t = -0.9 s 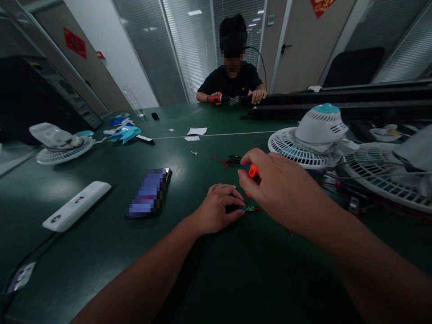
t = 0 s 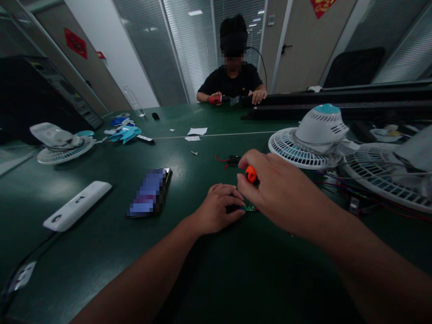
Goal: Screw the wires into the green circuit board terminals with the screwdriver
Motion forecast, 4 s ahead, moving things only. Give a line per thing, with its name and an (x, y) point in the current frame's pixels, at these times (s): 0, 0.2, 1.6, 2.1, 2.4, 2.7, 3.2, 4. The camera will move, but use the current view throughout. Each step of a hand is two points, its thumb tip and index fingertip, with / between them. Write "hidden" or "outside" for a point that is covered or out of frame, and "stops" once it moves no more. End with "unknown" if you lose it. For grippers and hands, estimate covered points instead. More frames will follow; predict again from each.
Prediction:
orange and black screwdriver: (251, 176) (249, 174) (254, 174) (254, 175) (254, 175) (255, 174) (265, 175) (267, 219)
small green circuit board with red wire: (248, 209) (246, 209) (248, 209) (247, 208) (248, 208) (249, 209) (247, 205) (230, 186)
left hand: (244, 213)/(247, 209) (244, 213)/(246, 207) (244, 213)/(248, 207) (243, 213)/(248, 205) (244, 214)/(249, 206) (244, 211)/(251, 208) (240, 207)/(244, 204) (232, 192)/(231, 186)
right hand: (240, 175)/(239, 169) (232, 172)/(243, 179) (243, 174)/(242, 166) (242, 175)/(242, 168) (244, 176)/(244, 169) (243, 175)/(244, 170) (239, 174)/(251, 170) (270, 230)/(266, 217)

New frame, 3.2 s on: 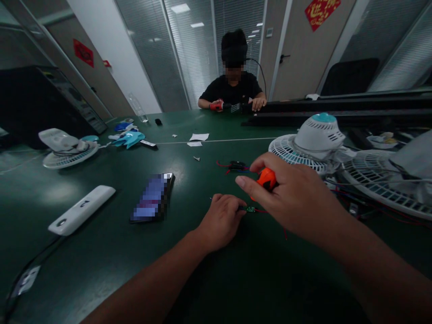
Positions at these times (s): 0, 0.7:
orange and black screwdriver: (266, 181) (269, 224)
small green circuit board with red wire: (248, 210) (232, 191)
left hand: (242, 212)/(246, 209) (234, 197)/(233, 191)
right hand: (241, 180)/(253, 176) (272, 235)/(267, 222)

